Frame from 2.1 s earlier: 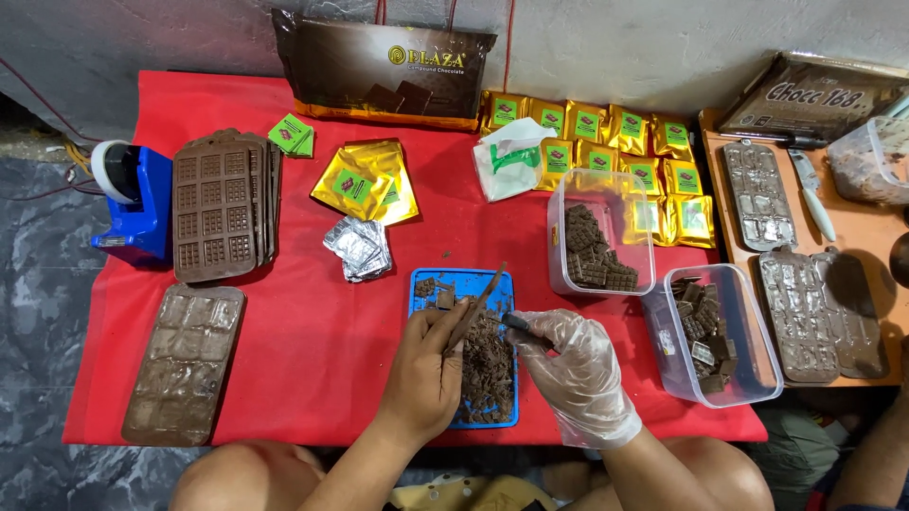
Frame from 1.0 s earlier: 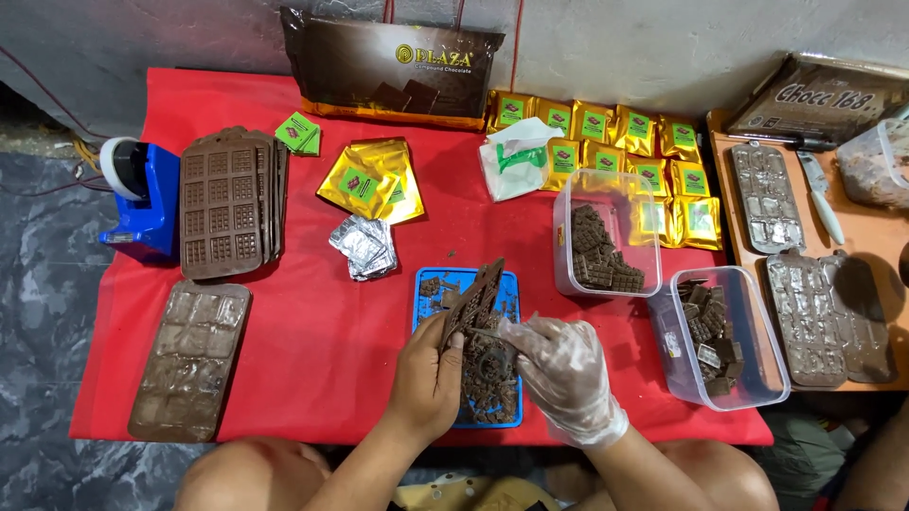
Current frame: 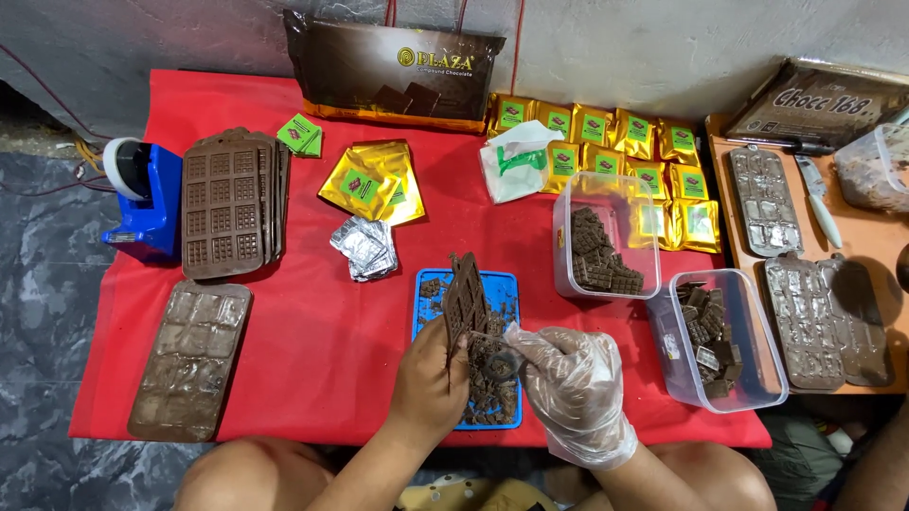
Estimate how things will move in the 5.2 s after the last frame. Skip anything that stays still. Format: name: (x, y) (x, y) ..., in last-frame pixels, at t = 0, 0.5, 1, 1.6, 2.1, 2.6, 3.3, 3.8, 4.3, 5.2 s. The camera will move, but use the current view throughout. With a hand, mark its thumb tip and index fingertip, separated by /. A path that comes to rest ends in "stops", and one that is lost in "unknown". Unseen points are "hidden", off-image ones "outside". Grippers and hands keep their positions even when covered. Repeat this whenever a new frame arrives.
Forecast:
brown silicone chocolate mold: (463, 318) (465, 319) (464, 318) (469, 336) (479, 343) (481, 356) (483, 365) (483, 376) (450, 335) (445, 330)
small black-handled scissors: (503, 355) (498, 357) (494, 361) (522, 321) (519, 322) (519, 322) (519, 322) (519, 322) (519, 322) (525, 328)
left hand: (463, 340)/(472, 319) (467, 343)/(473, 318) (462, 343)/(473, 323) (445, 323)/(463, 306) (467, 332)/(469, 309) (511, 366)/(467, 300) (501, 376)/(467, 310) (503, 371)/(478, 316) (462, 341)/(419, 289) (417, 311)/(435, 292)
right hand: (522, 341)/(509, 330) (527, 347)/(503, 337) (518, 351)/(507, 342) (518, 328)/(533, 341) (542, 307)/(526, 304) (491, 383)/(488, 352) (489, 382)/(482, 358) (483, 387)/(485, 370) (526, 319)/(521, 314) (527, 339)/(547, 339)

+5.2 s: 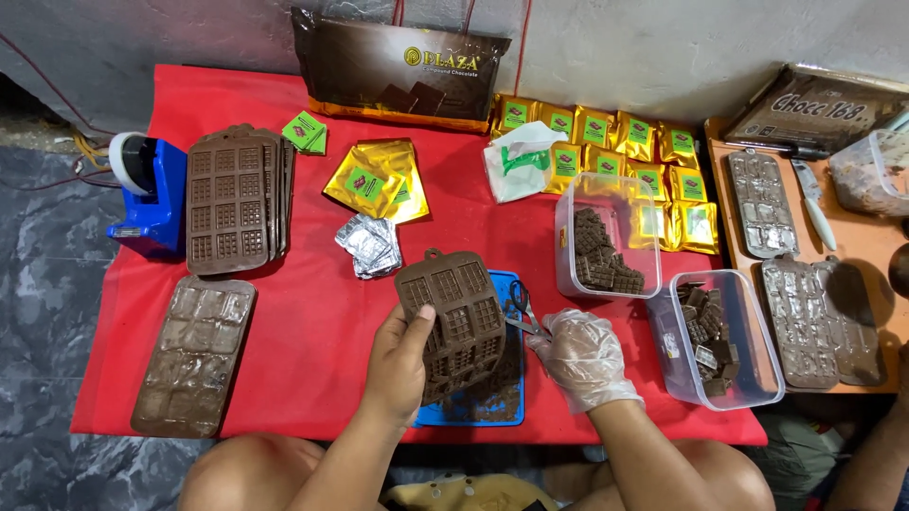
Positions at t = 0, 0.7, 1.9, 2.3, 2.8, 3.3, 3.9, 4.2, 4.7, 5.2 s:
brown silicone chocolate mold: (453, 326) (461, 326) (485, 331) stops
small black-handled scissors: (533, 325) (563, 312) (542, 345) (534, 347) (536, 347) (547, 347) (548, 343) (552, 338) (550, 346) (539, 348)
left hand: (426, 308)/(443, 289) (429, 314)/(450, 293) (461, 332)/(489, 312) (472, 340)/(498, 318) (465, 335)/(492, 321) (473, 339)/(499, 321) (472, 337)/(502, 314) (474, 339)/(497, 316) (471, 337)/(501, 316) (465, 336)/(494, 316)
right hand: (531, 338)/(550, 338) (552, 327)/(551, 312) (544, 346)/(534, 334) (540, 354)/(532, 338) (532, 356)/(531, 347) (538, 354)/(536, 349) (544, 348)/(539, 336) (555, 339)/(544, 327) (547, 355)/(549, 344) (534, 354)/(532, 346)

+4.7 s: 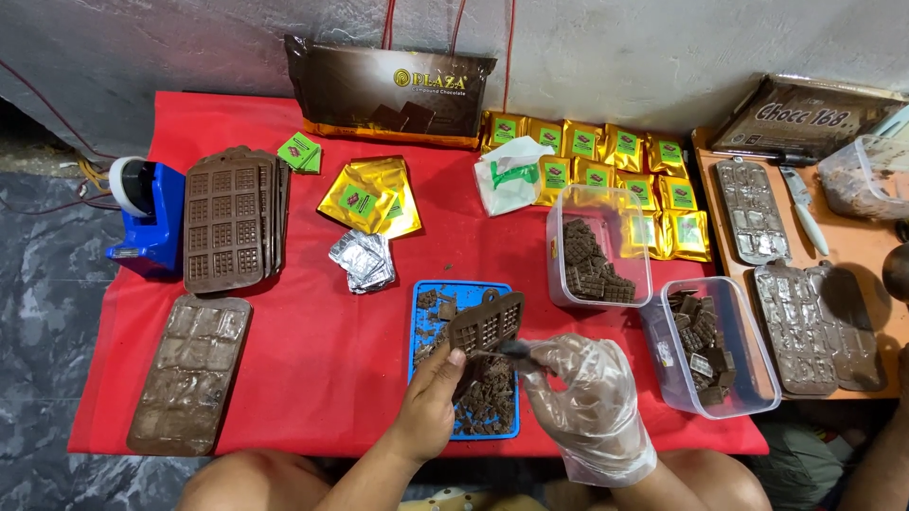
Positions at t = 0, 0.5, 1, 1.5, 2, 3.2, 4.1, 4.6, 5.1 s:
small black-handled scissors: (516, 353) (510, 356) (516, 353) (499, 368) (536, 341) (542, 332) (550, 331) stops
left hand: (459, 349)/(490, 327) (454, 348)/(483, 327) (450, 346)/(477, 324) (445, 345)/(482, 346) (446, 348)/(481, 329) (444, 347)/(478, 324) (432, 347)/(457, 320) (435, 349)/(459, 327) (437, 344)/(468, 317)
right hand: (533, 365)/(534, 353) (521, 365)/(519, 356) (522, 359)/(523, 350) (509, 374)/(512, 374) (538, 350)/(535, 344) (558, 337)/(550, 337) (558, 335)/(556, 333) (564, 328)/(555, 320) (556, 334)/(556, 330)

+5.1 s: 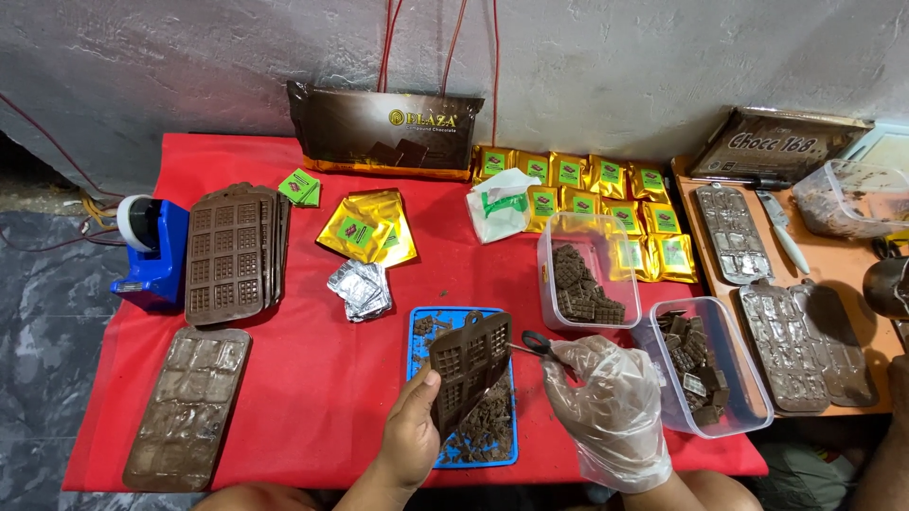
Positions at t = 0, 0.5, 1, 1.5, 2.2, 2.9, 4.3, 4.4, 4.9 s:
brown silicone chocolate mold: (469, 372) (468, 373) (466, 372) (464, 383) (464, 387) stops
small black-handled scissors: (541, 351) (533, 364) (542, 358) (529, 365) (559, 345) (557, 354) stops
left hand: (433, 370)/(463, 342) (430, 370)/(464, 343) (420, 368)/(452, 340) (409, 354)/(460, 337) (450, 434)/(476, 396) (432, 428)/(473, 400) (431, 419)/(473, 390) stops
right hand: (547, 357)/(548, 352) (532, 369)/(538, 362) (538, 362)/(546, 363) (515, 367)/(517, 370) (547, 354)/(544, 344) (552, 357)/(547, 347) (550, 368)/(545, 356) stops

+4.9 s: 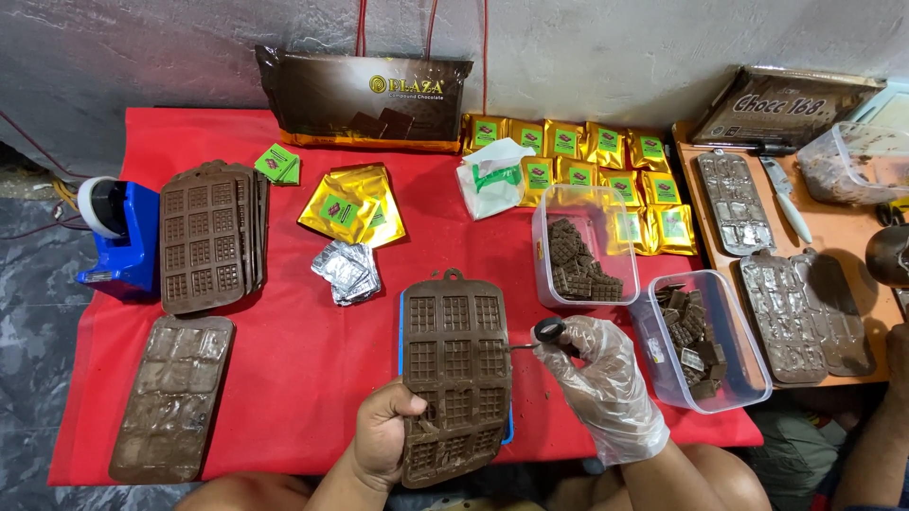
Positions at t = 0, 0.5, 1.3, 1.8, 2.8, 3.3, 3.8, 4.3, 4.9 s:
brown silicone chocolate mold: (456, 376) (451, 368) (453, 354) (455, 349) (453, 358) (451, 357) (461, 357) (470, 353) (475, 347)
small black-handled scissors: (548, 339) (528, 353) (518, 342) stops
left hand: (419, 401)/(460, 372) (432, 408)/(454, 369) (451, 395)/(480, 355) (452, 387)/(471, 337) (445, 385)/(458, 338) (443, 385)/(457, 337) (458, 385)/(482, 345) (468, 375)/(485, 345) (466, 369)/(477, 329)
right hand: (542, 346)/(540, 335) (534, 351)/(523, 343) (537, 338)/(528, 331) (533, 344)/(520, 338) (515, 349)/(505, 341) (524, 346)/(520, 337) (511, 349)/(512, 334) (511, 352)/(516, 340) (520, 354)/(519, 341)

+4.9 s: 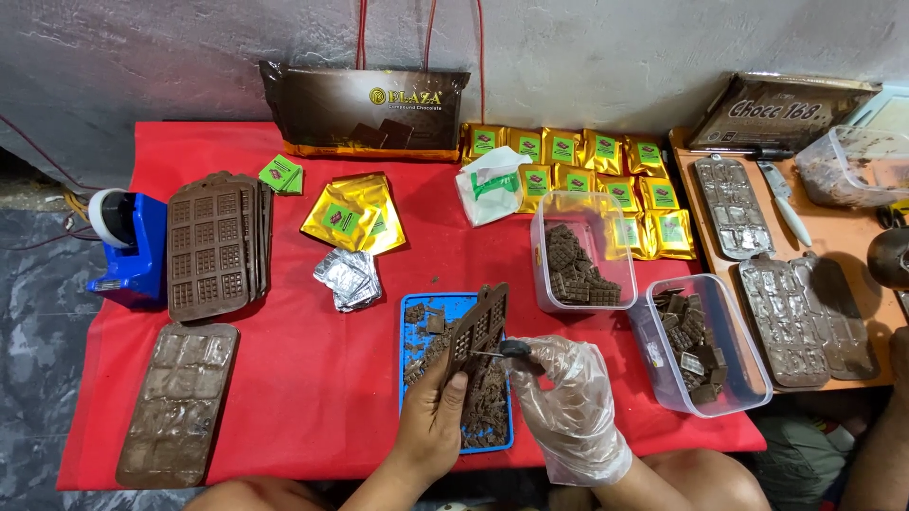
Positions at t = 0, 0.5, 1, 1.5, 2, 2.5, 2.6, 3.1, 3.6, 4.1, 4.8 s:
small black-handled scissors: (514, 353) (511, 356) (507, 360) (517, 348) (530, 335) (541, 340) (537, 341) (528, 345) (521, 360) (510, 365) (506, 363)
right hand: (517, 359)/(516, 346) (510, 361)/(511, 346) (504, 370)/(509, 350) (511, 355)/(512, 343) (521, 343)/(521, 329) (535, 348)/(542, 333) (535, 347)/(540, 332) (529, 350)/(528, 336) (513, 368)/(517, 351) (504, 377)/(506, 354) (497, 378)/(504, 377)

